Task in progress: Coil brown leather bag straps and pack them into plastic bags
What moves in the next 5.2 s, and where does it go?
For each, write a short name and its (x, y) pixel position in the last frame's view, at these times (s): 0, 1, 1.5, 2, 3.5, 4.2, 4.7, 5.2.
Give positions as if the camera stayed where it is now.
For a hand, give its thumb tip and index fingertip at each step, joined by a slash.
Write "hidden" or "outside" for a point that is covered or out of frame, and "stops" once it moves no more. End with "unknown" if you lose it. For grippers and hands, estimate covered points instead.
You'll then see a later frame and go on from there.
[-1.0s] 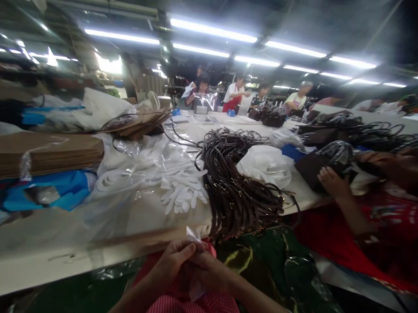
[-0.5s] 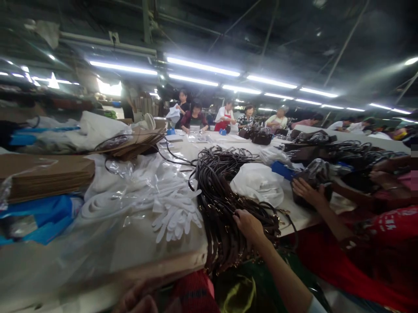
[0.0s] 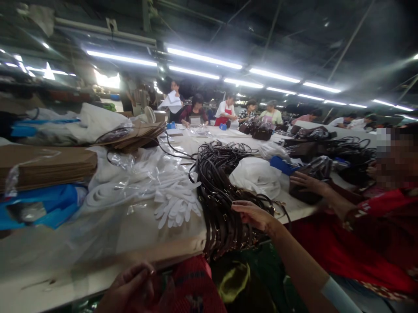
brown leather strap: (244, 217) (204, 231) (210, 225) (198, 230) (204, 239) (211, 222) (170, 272) (134, 269)
clear plastic sleeve: (150, 283) (167, 300) (171, 267) hidden (180, 288) (181, 298) outside outside
left hand: (152, 269)/(154, 275) (182, 273)/(184, 290) (179, 262)/(182, 270) (175, 243)/(179, 255) (197, 270)/(195, 270) (196, 266)/(200, 268) outside outside
right hand: (231, 208)/(233, 210) (203, 223)/(201, 227) (193, 233)/(192, 234) (181, 241)/(186, 248) (216, 179)/(199, 182) (215, 196)/(199, 195) (180, 248)/(160, 252) (152, 231)/(150, 233)

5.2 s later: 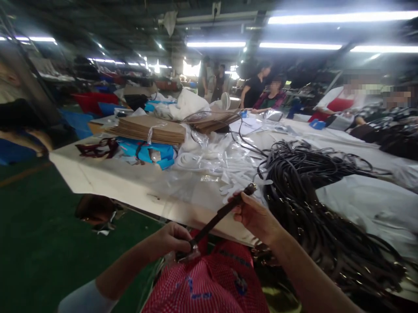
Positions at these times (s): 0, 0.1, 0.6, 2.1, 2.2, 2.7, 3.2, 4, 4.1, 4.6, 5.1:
brown leather strap: (221, 215) (226, 207) (246, 202) (248, 199) (251, 197) (243, 197) (254, 195) (259, 196) (258, 196) (264, 200) (262, 203)
clear plastic sleeve: (189, 254) (193, 252) (192, 247) (192, 238) (210, 229) (214, 236) (231, 236) (238, 238) (239, 240) (251, 253) (249, 242)
left hand: (191, 250)/(196, 254) (198, 246)/(202, 251) (223, 222)/(227, 225) (240, 214)/(237, 217) (235, 214)/(232, 222) (233, 209)/(240, 216) (250, 197)/(257, 203) (255, 197)/(246, 200) (255, 194)/(245, 199) (269, 207)/(262, 204) (273, 213)/(261, 199)
right hand: (241, 196)/(235, 197) (244, 191)/(238, 190) (255, 193)/(251, 191) (253, 196)/(250, 192) (260, 190)/(253, 185) (255, 177)/(238, 179) (261, 187)/(239, 179) (260, 174)/(250, 177) (260, 176)/(251, 178) (264, 177)/(253, 176) (257, 192)/(250, 194)

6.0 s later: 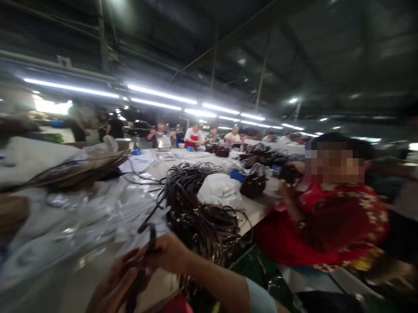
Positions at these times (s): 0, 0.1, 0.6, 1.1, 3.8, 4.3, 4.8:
brown leather strap: (148, 252) (148, 263) (132, 270) (91, 274) (109, 238) (115, 199) (50, 204)
clear plastic sleeve: (132, 297) outside outside outside hidden outside hidden
left hand: (140, 263)/(141, 249) (139, 276)/(147, 274) (126, 287)/(130, 292) (83, 290)/(104, 295) unknown
right hand: (137, 268)/(141, 267) (140, 259)/(140, 257) (133, 238)/(131, 252) (85, 257)/(83, 264) (149, 119)/(135, 144) unknown

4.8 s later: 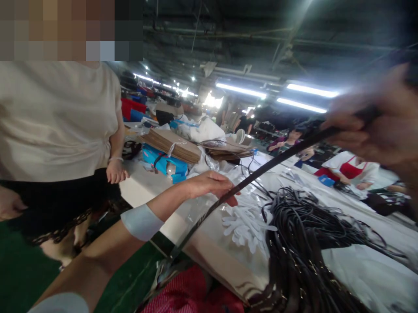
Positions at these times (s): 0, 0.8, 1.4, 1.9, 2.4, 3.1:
brown leather strap: (268, 166) (279, 181) (287, 178) (322, 194) (276, 202) (350, 104)
clear plastic sleeve: (193, 230) (226, 226) (245, 202) (241, 216) (237, 231) (260, 163)
left hand: (235, 185)/(238, 196) (265, 183)/(258, 195) (254, 192)/(243, 203) unknown

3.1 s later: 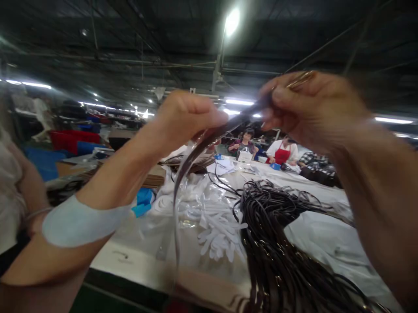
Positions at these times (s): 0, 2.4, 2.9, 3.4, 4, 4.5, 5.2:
brown leather strap: (225, 128) (230, 170) (188, 226) (156, 246) (215, 251) (224, 235) (201, 268)
clear plastic sleeve: (180, 187) (182, 228) outside (102, 307) (212, 244) (232, 230) (194, 257)
left hand: (226, 132)/(219, 148) (182, 251)/(182, 246) outside (119, 262)/(131, 245) (207, 260)/(208, 266) (224, 251)/(224, 224) (192, 238)/(177, 256)

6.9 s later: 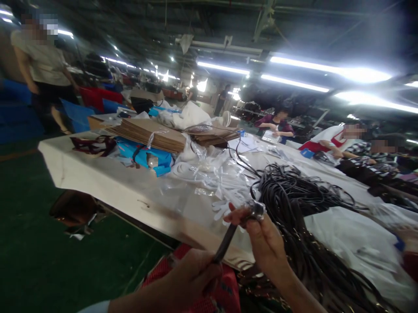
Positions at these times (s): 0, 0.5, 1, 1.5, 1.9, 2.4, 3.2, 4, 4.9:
brown leather strap: (238, 222) (205, 246) (248, 204) (201, 259) (237, 226) (249, 202) (215, 255) (236, 239) (234, 253)
clear plastic sleeve: (229, 237) (195, 234) (231, 223) (187, 247) (228, 223) (242, 209) (209, 248) (231, 243) (236, 253)
left hand: (227, 264)/(215, 284) (191, 219)/(187, 226) (223, 259)/(216, 277) (189, 235)/(175, 248) (225, 243)/(225, 231) (227, 246)/(227, 257) (202, 225)/(195, 236) (230, 246)/(234, 247) unknown
right hand: (248, 219)/(237, 219) (212, 262)/(216, 297) (270, 204)/(253, 203) (208, 277)/(216, 301) (249, 199)/(244, 222) (252, 202)/(240, 202) (219, 260)/(215, 279) (260, 229)/(237, 238) (235, 256)/(225, 265)

